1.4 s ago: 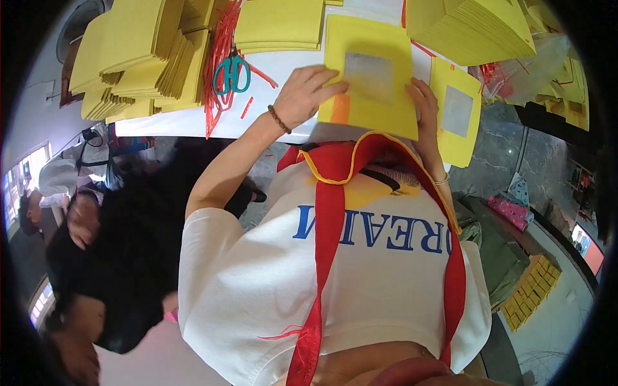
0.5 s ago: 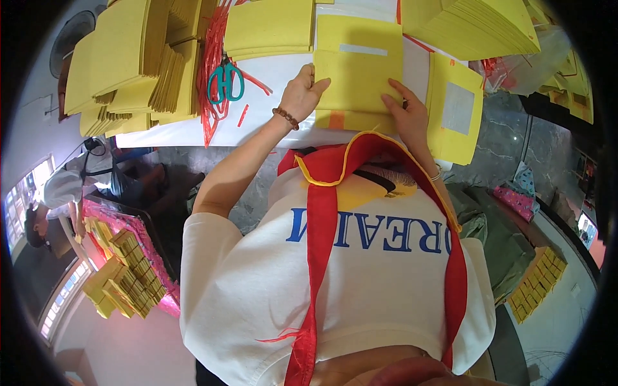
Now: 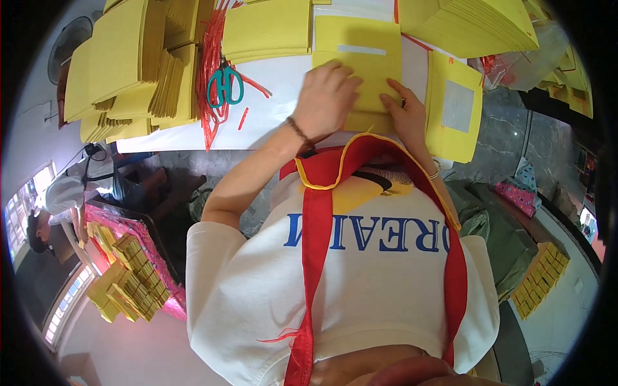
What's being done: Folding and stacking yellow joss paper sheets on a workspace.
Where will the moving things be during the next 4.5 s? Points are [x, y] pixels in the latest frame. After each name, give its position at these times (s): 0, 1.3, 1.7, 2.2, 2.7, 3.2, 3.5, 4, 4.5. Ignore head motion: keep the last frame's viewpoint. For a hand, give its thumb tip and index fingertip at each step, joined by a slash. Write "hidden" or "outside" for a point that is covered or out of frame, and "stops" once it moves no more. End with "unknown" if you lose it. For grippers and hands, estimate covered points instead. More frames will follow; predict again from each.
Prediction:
yellow joss paper sheets with silver foil: [361, 83] [359, 81] [336, 35] [275, 21] [274, 22] [267, 21] stops
left hand: [355, 100]/[356, 78] [356, 110]/[367, 92] [308, 53]/[323, 34] [263, 44]/[270, 22] [261, 55]/[271, 23] [330, 89]/[318, 65] [322, 78]/[311, 56] [329, 112]/[335, 90] [337, 101]/[332, 97]
right hand: [383, 97]/[389, 82] [376, 89]/[381, 61] [435, 87]/[435, 73] [418, 89]/[415, 78] [415, 88]/[413, 77] [402, 90]/[403, 75] [402, 88]/[400, 76] [399, 103]/[403, 85] [403, 101]/[392, 93]

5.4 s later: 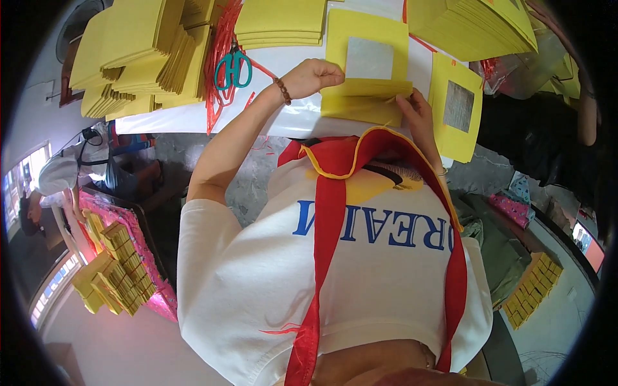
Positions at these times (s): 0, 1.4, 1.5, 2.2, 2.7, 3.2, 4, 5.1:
yellow joss paper sheets with silver foil: [367, 58] [367, 91] [365, 89] [365, 78] [365, 77] [368, 79] [365, 78] [288, 15]
left hand: [341, 79]/[339, 82] [320, 112]/[338, 104] [325, 115]/[333, 107] [333, 74]/[323, 73] [332, 76]/[321, 67] [379, 100]/[382, 71] [372, 100]/[381, 84] [278, 40]/[293, 16]
right hand: [397, 98]/[397, 86] [390, 120]/[393, 102] [386, 129]/[386, 113] [393, 91]/[398, 78] [392, 90]/[396, 80] [391, 91]/[397, 79] [414, 104]/[404, 90] [403, 103]/[400, 94]

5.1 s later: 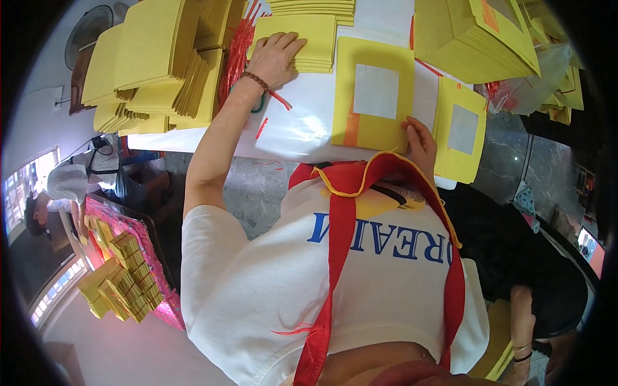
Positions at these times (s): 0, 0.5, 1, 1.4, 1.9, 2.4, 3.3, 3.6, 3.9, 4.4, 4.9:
yellow joss paper sheets with silver foil: [375, 93] [375, 93] [374, 92] [373, 88] [375, 88] [375, 87] [373, 114] [374, 104] stops
left hand: [290, 64]/[303, 40] [282, 62]/[306, 36] [344, 144]/[354, 127] [346, 123]/[346, 119] [344, 118]/[344, 119] [345, 114]/[346, 116] [337, 134]/[342, 125] [342, 102]/[332, 108] [340, 99]/[332, 102] [339, 104]/[331, 91] [382, 123]/[383, 96]
right hand: [410, 128]/[407, 119] [407, 127]/[406, 118] [398, 129]/[398, 118] [418, 120]/[401, 117] [419, 120]/[402, 116] [413, 124]/[403, 116] [395, 153]/[397, 136] [401, 119]/[407, 107] [397, 117]/[404, 100] [394, 112]/[400, 97] [394, 112]/[400, 98]

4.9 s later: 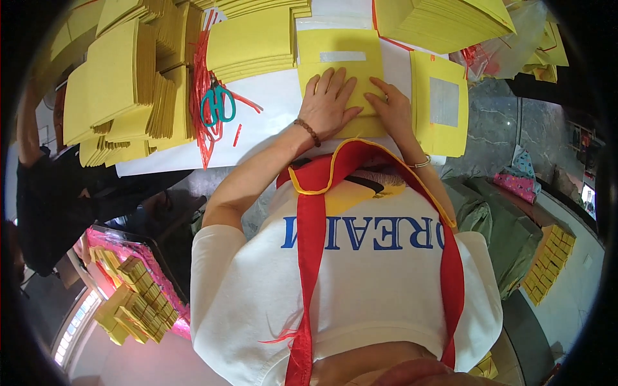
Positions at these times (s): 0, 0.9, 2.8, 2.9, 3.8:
yellow joss paper sheets with silver foil: [343, 89] [344, 88] [250, 35] stops
left hand: [357, 108]/[353, 81] [354, 111]/[360, 90] [308, 117]/[312, 99] [314, 126]/[317, 107] [315, 114]/[316, 112]
right hand: [368, 95]/[373, 80] [366, 120]/[368, 94] [382, 103]/[381, 93] [381, 103]/[379, 92] [396, 94]/[378, 90]

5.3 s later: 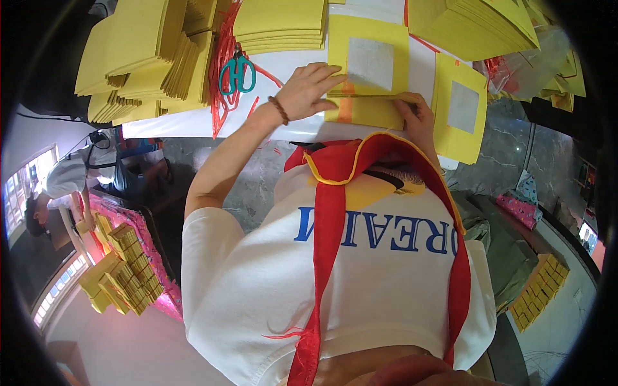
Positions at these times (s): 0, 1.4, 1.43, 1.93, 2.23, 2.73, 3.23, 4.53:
yellow joss paper sheets with silver foil: [368, 64] [371, 78] [371, 78] [372, 77] [370, 77] [369, 77] [370, 74] [288, 13]
left hand: [334, 102]/[345, 83] [340, 75]/[327, 81] [339, 76]/[326, 81] [363, 87]/[360, 68] [380, 101]/[383, 70] [371, 99]/[379, 72] [372, 104]/[390, 84] [275, 44]/[285, 14]
right hand: [397, 105]/[398, 96] [394, 91]/[404, 76] [394, 91]/[405, 75] [394, 92]/[402, 78] [392, 92]/[400, 78] [371, 100]/[382, 74] [385, 96]/[394, 69] [404, 99]/[418, 82]

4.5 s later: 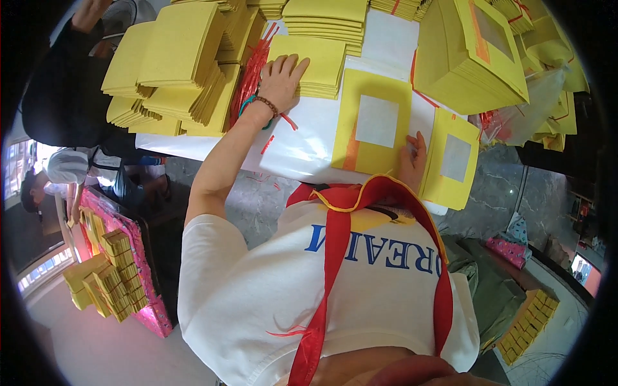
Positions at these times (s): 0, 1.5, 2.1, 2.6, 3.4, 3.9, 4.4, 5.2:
left hand: [293, 87]/[306, 60] [327, 168]/[334, 148] [326, 166]/[336, 149] [327, 163]/[335, 148] [329, 163]/[337, 147] [323, 164]/[330, 149] [322, 166]/[330, 148] [348, 116]/[341, 103]
right hand: [403, 150]/[417, 134] [393, 153]/[405, 136] [392, 155]/[403, 138] [393, 153]/[401, 137] [391, 151]/[400, 137] [383, 153]/[394, 139] [384, 153]/[394, 138] [388, 149]/[398, 134]

